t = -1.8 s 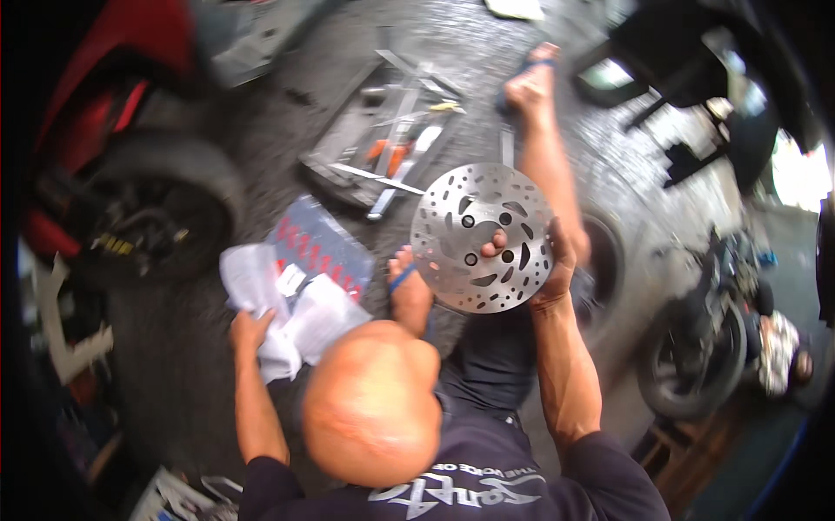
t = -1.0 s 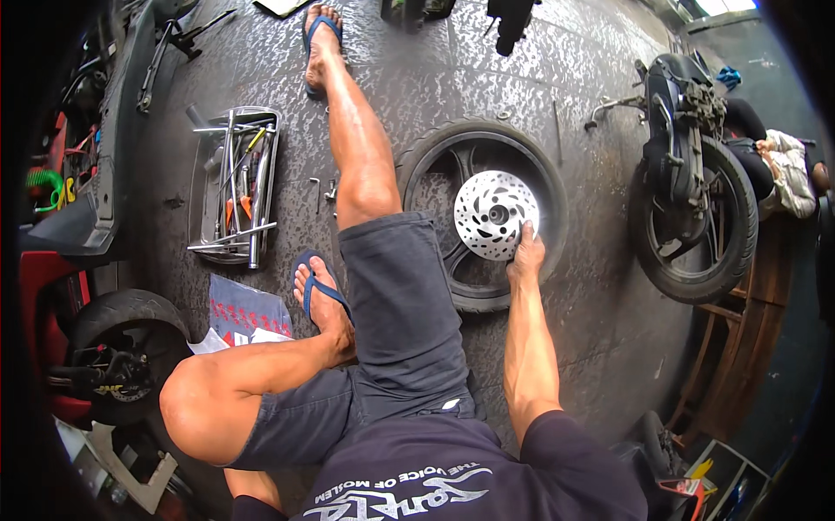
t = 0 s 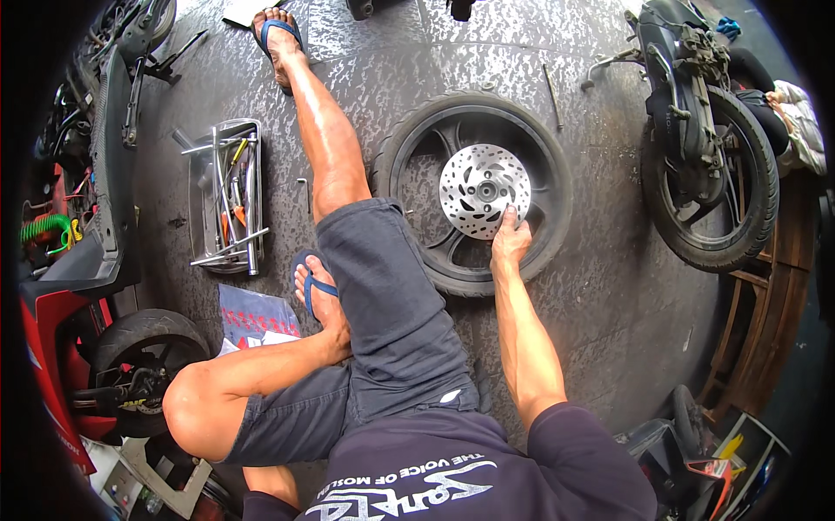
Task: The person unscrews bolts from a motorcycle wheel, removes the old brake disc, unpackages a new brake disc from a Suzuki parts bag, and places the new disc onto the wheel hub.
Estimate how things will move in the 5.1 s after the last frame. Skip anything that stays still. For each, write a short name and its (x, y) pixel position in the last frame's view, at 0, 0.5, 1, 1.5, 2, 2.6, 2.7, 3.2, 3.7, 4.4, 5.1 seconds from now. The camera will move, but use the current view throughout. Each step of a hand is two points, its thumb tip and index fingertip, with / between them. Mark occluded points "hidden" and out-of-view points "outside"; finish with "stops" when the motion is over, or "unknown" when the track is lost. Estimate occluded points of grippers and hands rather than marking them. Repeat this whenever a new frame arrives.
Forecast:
short steel bolt: hidden hidden hidden hidden hidden hidden hidden hidden (510, 210) (503, 193) (504, 194)
handful of steel bolts: (315, 195) (315, 195) (315, 195) (315, 195) (315, 195) (319, 179) (310, 185) (311, 179) (309, 181) (332, 198) (407, 207)
left hand: (317, 260)/(295, 263) (313, 264)/(301, 269) (309, 270)/(303, 275) (219, 288)/(220, 288) (294, 193)/(291, 182) (328, 187)/(324, 176) (322, 190)/(318, 179) (319, 189)/(315, 177) (316, 193)/(311, 177) (334, 188)/(343, 187) (406, 200)/(416, 202)
right hand: (510, 204)/(506, 217) (503, 205)/(495, 221) (508, 205)/(498, 217) (578, 238)/(573, 238) (699, 196)/(688, 190) (447, 245)/(454, 233) (395, 249)/(402, 239) (338, 220)/(338, 213) (510, 210)/(517, 202) (506, 200)/(509, 193) (502, 192)/(516, 196)

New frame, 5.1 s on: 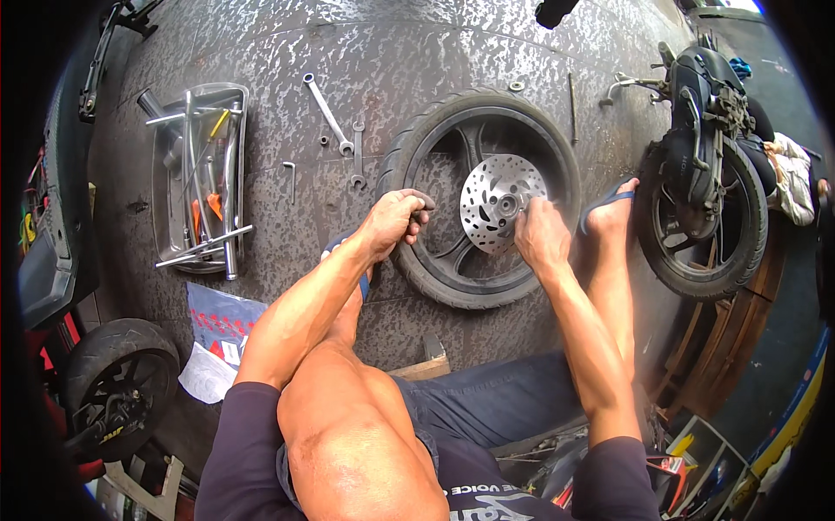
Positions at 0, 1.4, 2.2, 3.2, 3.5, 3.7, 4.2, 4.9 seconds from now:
handful of steel bolts: (420, 211) (438, 233) (446, 211) (462, 225) (454, 220) stops
left hand: (420, 203)/(430, 207) (443, 224)/(447, 232) (446, 211)/(450, 209) (462, 216)/(465, 217) (451, 230)/(461, 214) (449, 226)/(458, 212) (451, 213)/(460, 209) (459, 210)/(465, 215)
right hand: (521, 208)/(531, 212) (498, 205)/(501, 194) (492, 200)/(506, 200) (486, 217)/(491, 205) (524, 192)/(527, 184) (517, 194)/(518, 185) (513, 187)/(527, 193) (512, 182)/(523, 197)

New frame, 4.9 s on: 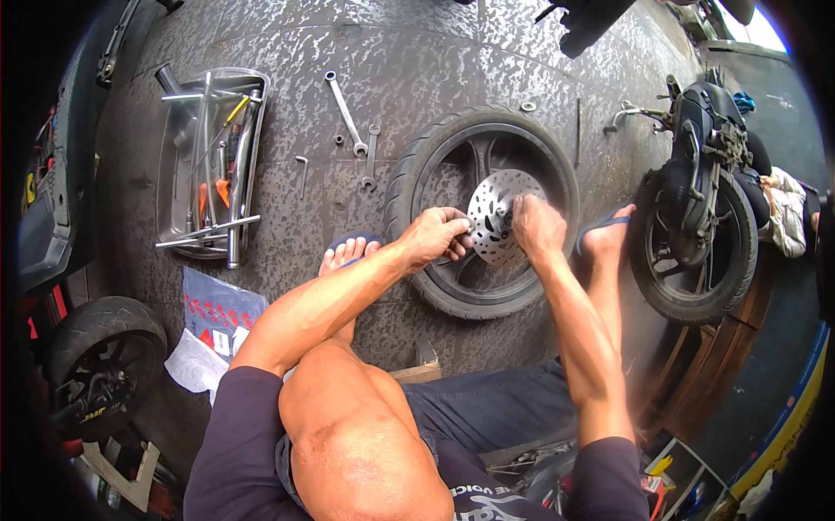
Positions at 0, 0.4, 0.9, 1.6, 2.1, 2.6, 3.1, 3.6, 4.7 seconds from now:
L-shaped hex key: (304, 175) (304, 175) (304, 175) (304, 175) (305, 170) (393, 189) (502, 251) (516, 237) hidden
left hand: (467, 221)/(471, 227) (473, 236)/(474, 235) (457, 217)/(454, 217) (310, 181)/(294, 176) (310, 176)/(302, 180) (398, 202)/(391, 201) (475, 269)/(471, 258) (452, 269)/(451, 263) (426, 216)/(390, 183)
right hand: (518, 199)/(527, 214) (476, 246)/(483, 233) (513, 241)/(516, 230) (507, 239)/(515, 237) (505, 238)/(516, 238) (503, 233)/(514, 242) (501, 251)/(490, 252) (517, 248)/(520, 243) (519, 219)/(516, 203)

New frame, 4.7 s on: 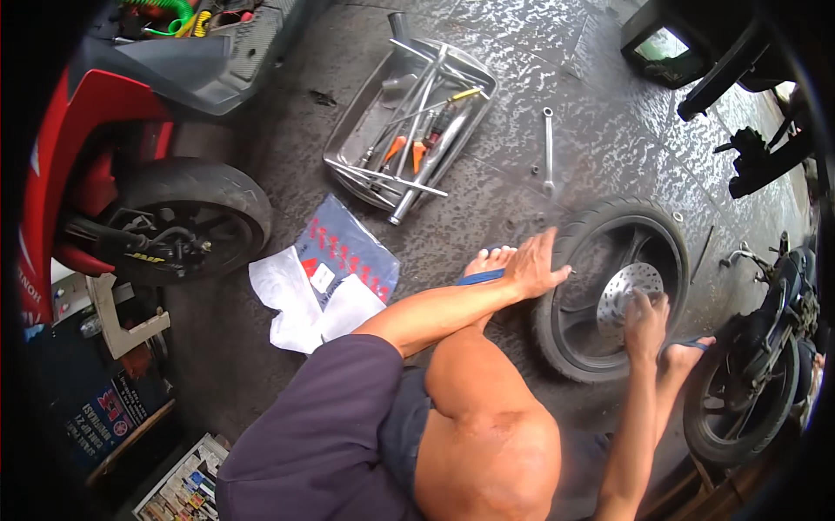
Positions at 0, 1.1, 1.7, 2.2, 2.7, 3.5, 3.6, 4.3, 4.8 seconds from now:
L-shaped hex key: hidden (620, 318) (607, 333) (635, 312) (613, 326) (635, 311) (634, 310) (635, 296) (636, 318)
right hand: (634, 305)/(637, 290) (616, 314)/(622, 323) (598, 331)/(618, 318) (631, 319)/(636, 308) (598, 331)/(617, 323) (635, 312)/(641, 295) (632, 322)/(636, 305) (629, 294)/(641, 294) (631, 327)/(650, 317)

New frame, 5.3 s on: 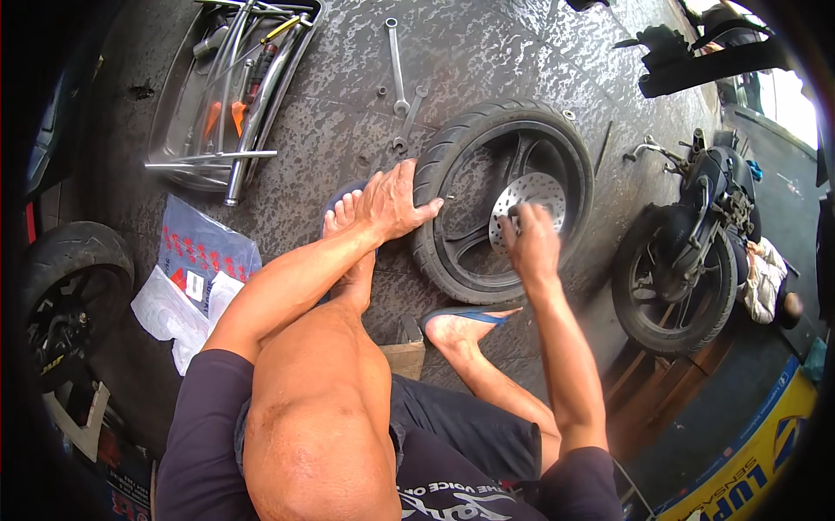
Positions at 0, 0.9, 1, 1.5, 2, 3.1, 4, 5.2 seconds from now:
L-shaped hex key: (513, 221) (509, 252) (514, 241) (531, 243) (550, 230) (500, 248) (519, 246) (543, 222)
right hand: (506, 221)/(517, 214) (511, 242)/(529, 235) (486, 249)/(508, 232) (538, 254)/(542, 242) (554, 223)/(560, 219) (495, 256)/(515, 246) (541, 230)/(529, 235) (544, 227)/(548, 235)

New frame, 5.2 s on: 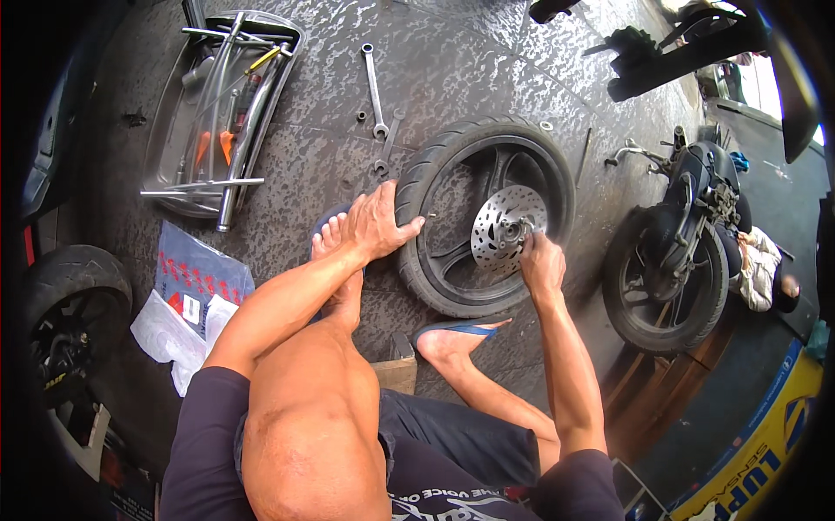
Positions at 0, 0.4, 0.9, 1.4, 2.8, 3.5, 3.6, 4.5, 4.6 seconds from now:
L-shaped hex key: (527, 231) (527, 226) (533, 229) (539, 232) (524, 228) (537, 225) (538, 230) (530, 211) (538, 215)
steel T-handle socket wrench: (215, 111) (215, 111) (215, 111) (215, 111) (215, 111) (208, 83) (209, 70) (221, 93) (216, 97)
left hand: (418, 218)/(391, 181) (420, 216)/(393, 178) (425, 217)/(398, 185) (389, 200)/(380, 176) (176, 119)/(176, 117) (198, 113)/(196, 118) (192, 107)/(189, 111) (196, 127)/(180, 138) (198, 131)/(183, 144)
right hand: (528, 235)/(533, 243) (525, 229)/(529, 238) (529, 196)/(543, 192) (530, 246)/(541, 224) (516, 248)/(519, 229) (552, 230)/(550, 219) (546, 235)/(547, 225) (534, 190)/(541, 196) (552, 192)/(549, 196)

